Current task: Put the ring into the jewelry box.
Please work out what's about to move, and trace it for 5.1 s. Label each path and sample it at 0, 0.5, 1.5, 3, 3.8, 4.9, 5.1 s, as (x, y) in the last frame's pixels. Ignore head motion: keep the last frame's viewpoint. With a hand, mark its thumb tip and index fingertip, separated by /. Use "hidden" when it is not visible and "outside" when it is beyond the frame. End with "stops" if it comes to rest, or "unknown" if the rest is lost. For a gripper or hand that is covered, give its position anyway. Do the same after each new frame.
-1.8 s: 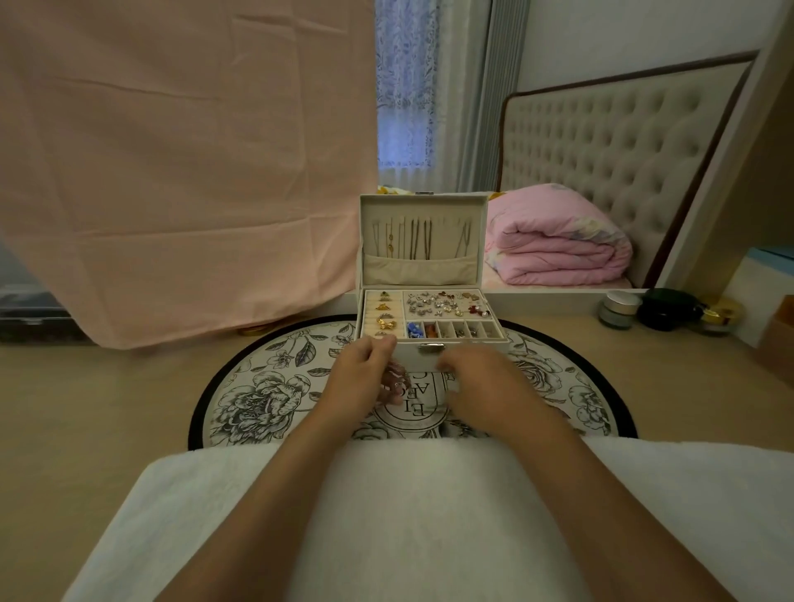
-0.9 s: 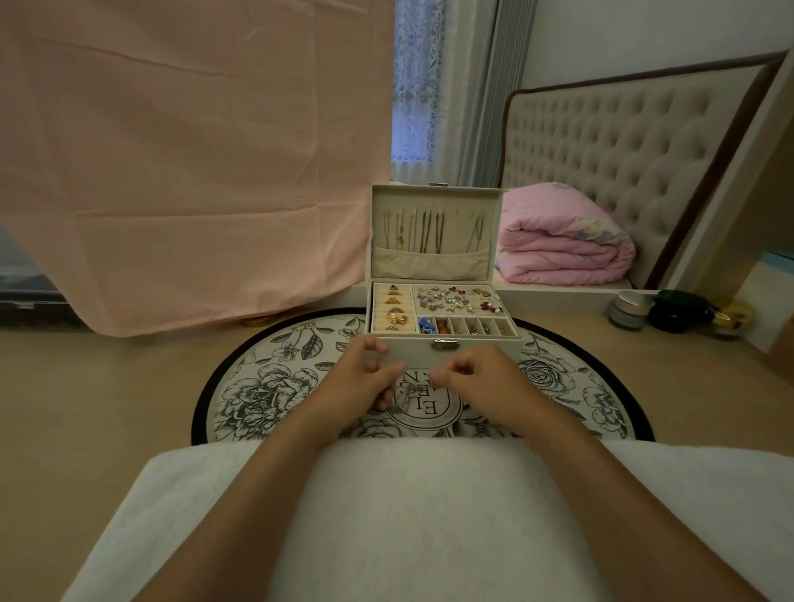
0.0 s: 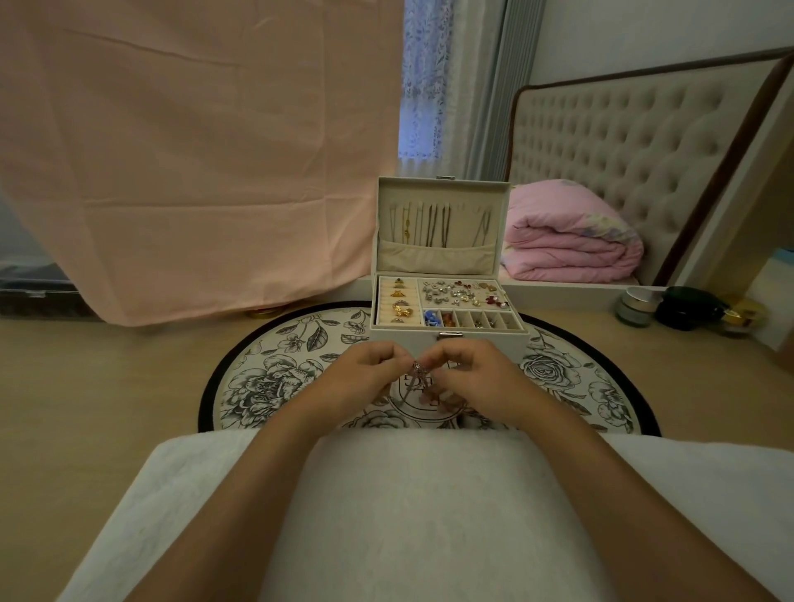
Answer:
silver pendant necklace: (414, 376) (413, 365) (397, 357) (388, 344) (396, 385) (382, 390) (364, 400)
gold pendant necklace: (426, 387) (426, 371) (431, 382) (441, 361) (413, 365) (398, 392) (419, 363)
left hand: (411, 359)/(413, 376) (412, 354)/(411, 369) (416, 363)/(415, 355) (413, 355)/(409, 340) (407, 360)/(414, 369) (401, 352)/(405, 367) (399, 343)/(399, 376)
right hand: (433, 372)/(416, 370) (423, 353)/(419, 361) (426, 356)/(424, 372) (425, 338)/(424, 351) (423, 344)/(424, 356) (428, 364)/(427, 365) (440, 339)/(431, 350)

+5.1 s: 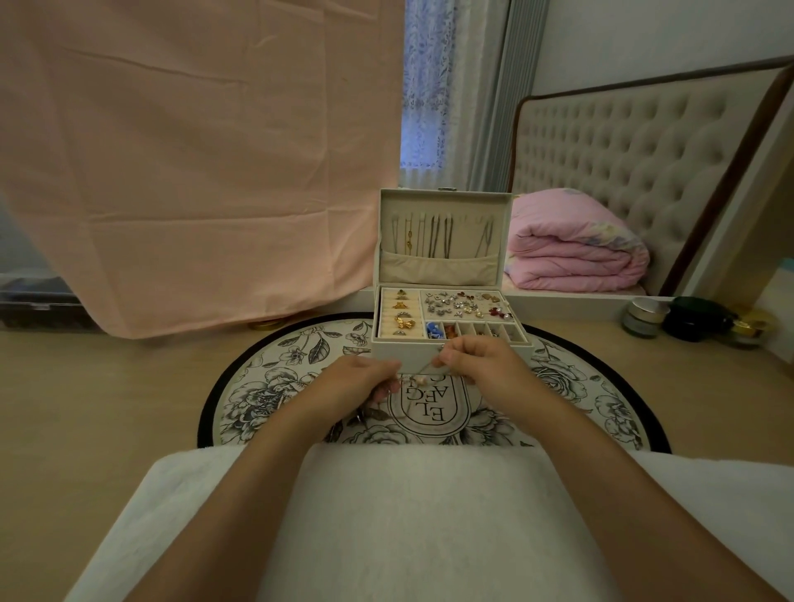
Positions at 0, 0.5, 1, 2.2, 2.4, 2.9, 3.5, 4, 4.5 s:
silver pendant necklace: (365, 415) (389, 405) (397, 414) (403, 400) (403, 400) (386, 369) (424, 380) (403, 366) (404, 361)
gold pendant necklace: (421, 377) (415, 376) (417, 391) (414, 400) (414, 400) (420, 378) (437, 386) (418, 397) (411, 392)
left hand: (400, 356)/(400, 390) (386, 351)/(398, 366) (391, 356)/(392, 368) (387, 402)/(384, 399) (391, 396)/(391, 395) (365, 359)/(379, 366) (442, 392)/(422, 379) (395, 354)/(400, 366) (397, 354)/(408, 363)
right hand: (442, 353)/(433, 364) (444, 345)/(451, 368) (432, 362)/(420, 378) (420, 397)/(416, 391) (428, 395)/(427, 399) (429, 369)/(425, 371) (431, 356)/(427, 368) (428, 367)/(427, 375) (412, 391)/(411, 363)

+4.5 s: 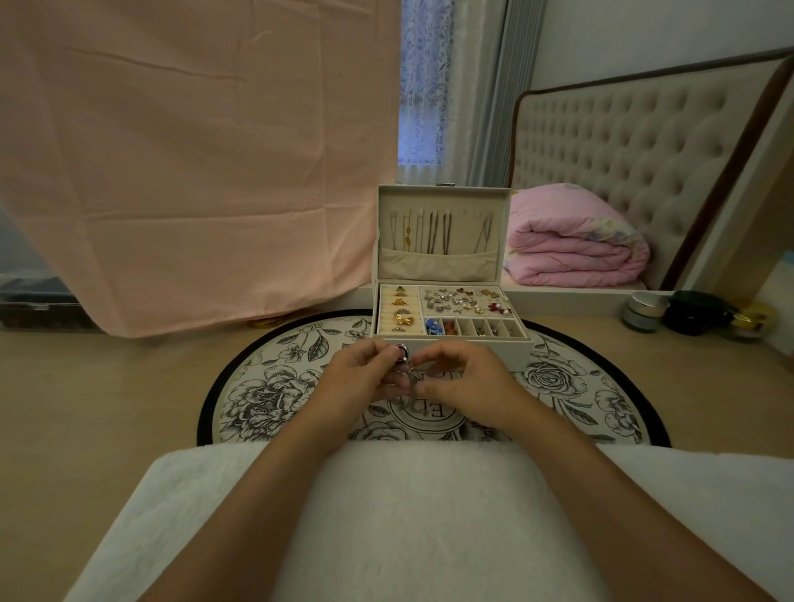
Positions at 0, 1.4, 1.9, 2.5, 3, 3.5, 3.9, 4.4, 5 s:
silver pendant necklace: (403, 357) (403, 371) (398, 368) (408, 384) (413, 388) (417, 395) (418, 401) (401, 382) (369, 379)
gold pendant necklace: (411, 389) (411, 392) (410, 395) (412, 400) (419, 404) (419, 412) (421, 413) (418, 407) (471, 401)
left hand: (396, 351)/(407, 359) (397, 352)/(399, 355) (407, 371)/(413, 360) (408, 369)/(411, 357) (406, 368)/(408, 352) (420, 374)/(422, 367) (417, 369)/(418, 373) (392, 347)/(396, 361) (367, 340)/(359, 377)
right hand: (411, 387)/(410, 359) (418, 355)/(414, 362) (418, 362)/(417, 360) (414, 372)/(415, 377) (415, 369)/(419, 387) (419, 366)/(420, 374) (417, 368)/(418, 374) (411, 376)/(407, 363) (441, 352)/(453, 362)

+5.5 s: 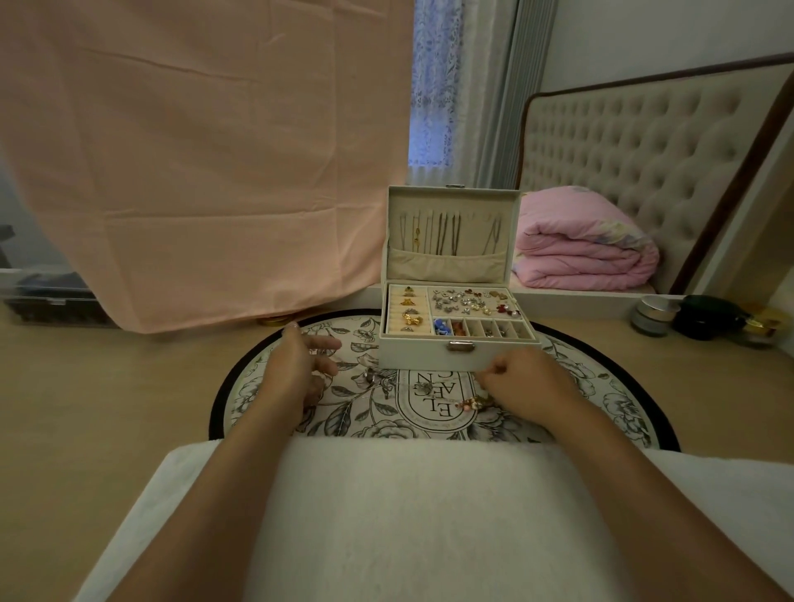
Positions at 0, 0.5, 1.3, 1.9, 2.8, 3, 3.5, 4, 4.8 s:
silver pendant necklace: (370, 375) (373, 378) (387, 380) (405, 376) (374, 364) (378, 346) (420, 316) (463, 232) (467, 237)
gold pendant necklace: (471, 401) (453, 391) hidden hidden (487, 404) stops
left hand: (299, 326)/(342, 349) (361, 370)/(379, 361) (391, 353)/(395, 364) (415, 370)/(418, 354) (358, 301)/(350, 320) (350, 266)/(354, 285) (346, 221)/(358, 225) (477, 155)/(488, 170) (466, 178)/(469, 181)
right hand: (480, 372)/(486, 387) (452, 392)/(437, 387) (451, 387)/(442, 382) (419, 356)/(412, 369) (462, 328)/(483, 363) (482, 308)/(478, 332) (492, 269)/(474, 285) (484, 150)/(484, 172) (480, 183)/(476, 190)

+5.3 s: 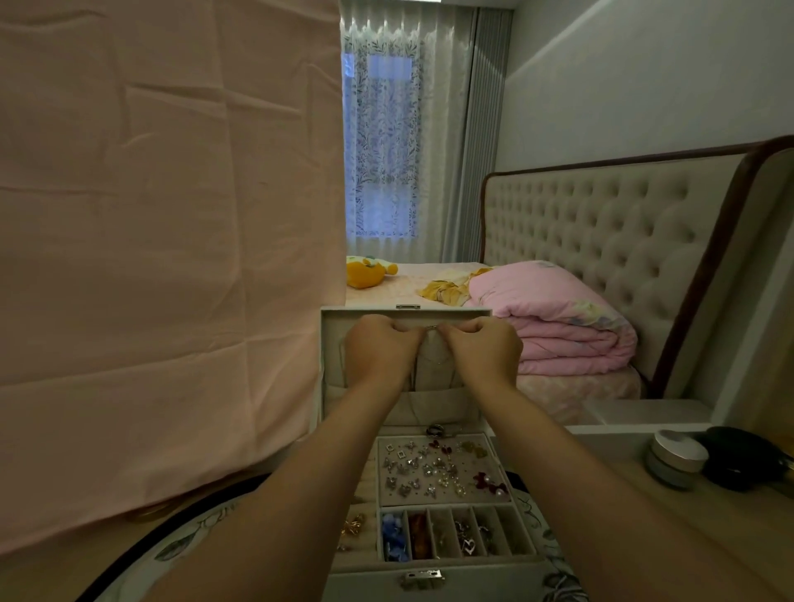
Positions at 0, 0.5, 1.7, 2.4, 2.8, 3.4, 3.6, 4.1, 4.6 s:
silver pendant necklace: (433, 391) (434, 389) (435, 383) (428, 363) stops
left hand: (422, 322)/(413, 353) (432, 366)/(432, 378) (438, 379)/(443, 384) (416, 400)/(404, 392) (413, 410)/(411, 384) outside outside outside (315, 586)/outside
right hand: (443, 322)/(448, 332) (437, 383)/(431, 390) (423, 415)/(430, 425) (428, 385)/(419, 376) (435, 407)/(421, 385) outside outside (464, 587)/outside outside

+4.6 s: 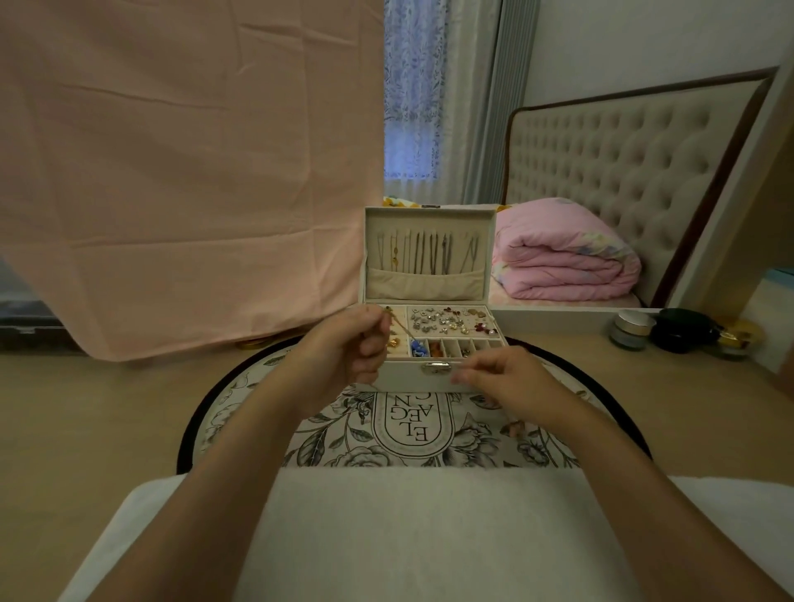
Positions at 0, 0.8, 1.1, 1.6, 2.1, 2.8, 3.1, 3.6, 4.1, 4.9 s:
gold pendant necklace: (457, 372) (455, 369) (456, 298) (469, 256) (463, 274) (458, 278) (458, 281) (460, 273) (460, 272) (459, 257)
left hand: (382, 313)/(386, 333) (408, 304)/(394, 329) (398, 192)/(406, 193) (470, 203)/(465, 166) (463, 215)/(468, 227) (452, 226)/(450, 246) (456, 234)/(450, 253) (440, 274)/(446, 267) (441, 285)/(439, 269) (444, 277)/(442, 268)
right hand: (454, 373)/(447, 378) (469, 305)/(470, 319) (492, 247)/(495, 266) (470, 204)/(465, 209) (466, 219)/(454, 217) (472, 223)/(472, 242) (474, 231)/(476, 245) (459, 281)/(461, 287) (457, 286)/(464, 294) (456, 279)/(439, 272)

